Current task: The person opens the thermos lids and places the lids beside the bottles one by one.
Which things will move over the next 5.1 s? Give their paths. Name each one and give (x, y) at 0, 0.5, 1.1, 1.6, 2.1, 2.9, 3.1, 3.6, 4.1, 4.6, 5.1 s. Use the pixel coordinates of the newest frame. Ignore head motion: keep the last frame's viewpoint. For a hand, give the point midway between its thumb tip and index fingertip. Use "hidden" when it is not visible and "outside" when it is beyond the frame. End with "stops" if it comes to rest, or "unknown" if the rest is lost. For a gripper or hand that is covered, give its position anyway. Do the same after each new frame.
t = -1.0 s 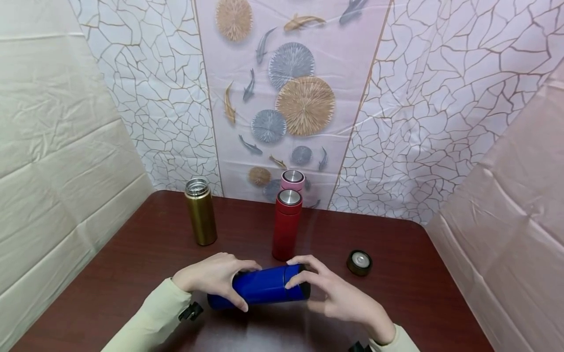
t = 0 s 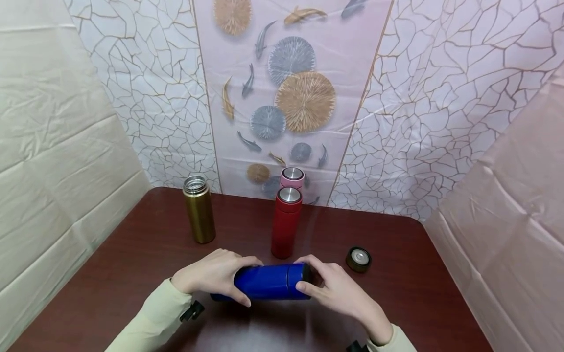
blue thermos lid: (299, 280) (299, 282) (301, 285) (304, 282) (304, 281) (307, 282) (307, 282) (306, 287) stops
right hand: (300, 273) (300, 276) (300, 284) (304, 280) (307, 276) (306, 276) (306, 271) (305, 287) (309, 273) (308, 281) (306, 292)

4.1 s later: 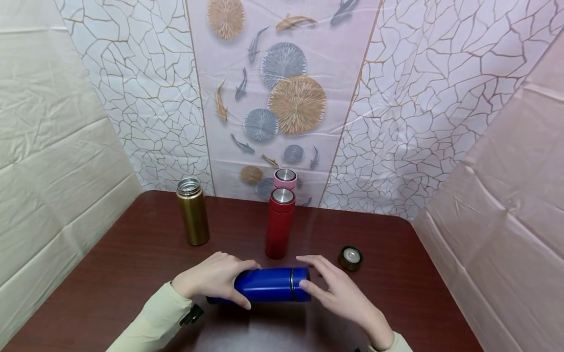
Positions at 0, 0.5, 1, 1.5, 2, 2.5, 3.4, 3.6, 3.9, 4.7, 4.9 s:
blue thermos lid: (301, 284) (302, 286) (301, 286) (300, 281) (302, 283) (303, 282) (302, 283) (302, 284) (301, 286) (312, 279) (320, 272)
right hand: (303, 271) (302, 278) (300, 289) (300, 274) (302, 285) (301, 277) (299, 280) (298, 282) (297, 284) (309, 278) (317, 270)

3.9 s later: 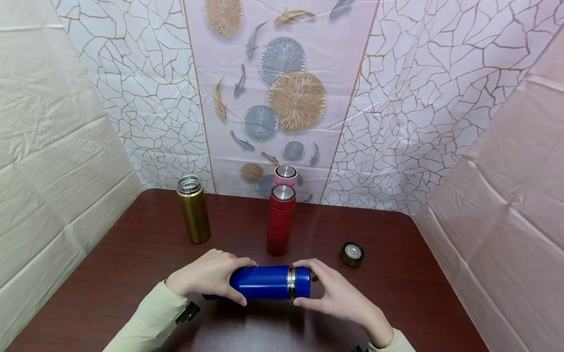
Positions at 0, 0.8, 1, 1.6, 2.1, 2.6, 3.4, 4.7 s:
blue thermos bottle: (248, 282) (250, 280) (251, 279) (252, 281) (252, 281) (255, 281) (251, 273) (153, 204)
blue thermos lid: (302, 283) (313, 275) (321, 268) (363, 246) (379, 257) (381, 260) stops
left hand: (259, 283) (257, 280) (257, 280) (258, 281) (258, 282) (261, 281) (257, 272) (162, 207)
right hand: (299, 281) (311, 274) (318, 266) (362, 243) (380, 248) (382, 250) (382, 253) (380, 258)

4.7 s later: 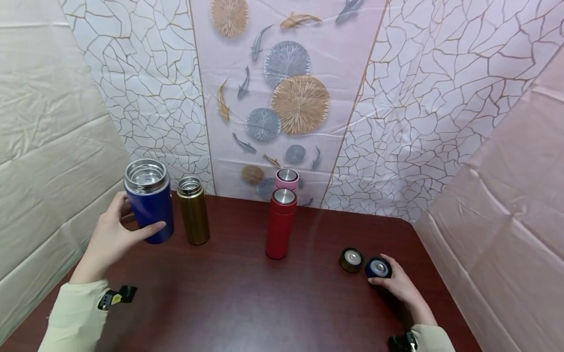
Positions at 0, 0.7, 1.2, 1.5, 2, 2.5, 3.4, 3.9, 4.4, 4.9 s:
blue thermos bottle: (152, 205) (140, 213) (142, 217) (144, 218) (141, 218) (144, 215) stops
left hand: (162, 208) (151, 212) (150, 215) (152, 216) (150, 217) (152, 215) (155, 218) (148, 213) (130, 193) (169, 194)
right hand: (380, 265) (379, 265) (379, 265) (379, 266) (379, 266) (380, 265) (381, 264) (383, 262) (393, 249) (388, 241)

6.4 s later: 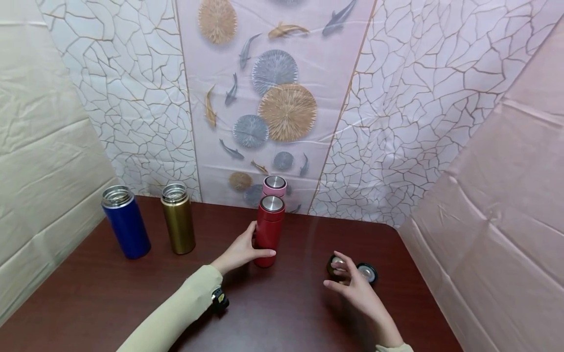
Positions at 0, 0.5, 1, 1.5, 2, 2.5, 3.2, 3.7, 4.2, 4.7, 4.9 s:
red thermos bottle: (268, 238) (268, 237) (263, 239) (260, 243) (257, 259) (253, 274) (252, 289) (257, 297) (257, 299) (252, 310) (248, 304)
red thermos lid: (271, 208) (272, 208) (272, 209) (279, 218) (289, 242) (294, 267) (297, 280) (300, 283) (301, 289) (298, 291) (295, 292)
left hand: (276, 236) (276, 234) (272, 234) (268, 243) (267, 260) (263, 273) (260, 289) (265, 295) (266, 298) (266, 307) (263, 301)
right hand: (335, 264) (336, 264) (338, 254) (325, 252) (311, 257) (300, 262) (293, 270) (297, 273) (299, 279) (291, 285) (293, 284)

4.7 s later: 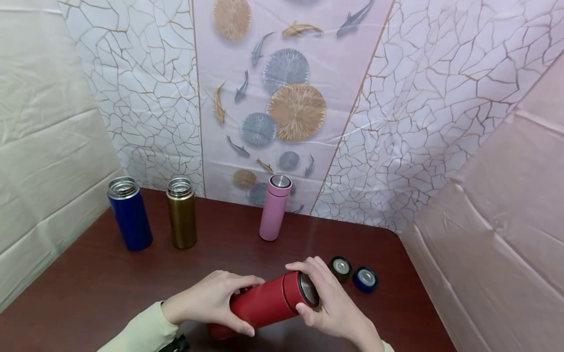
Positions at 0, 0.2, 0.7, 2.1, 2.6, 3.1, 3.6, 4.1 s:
red thermos bottle: (253, 308) (249, 302) (256, 290) (252, 300) stops
left hand: (267, 306) (264, 299) (265, 290) (260, 299) stops

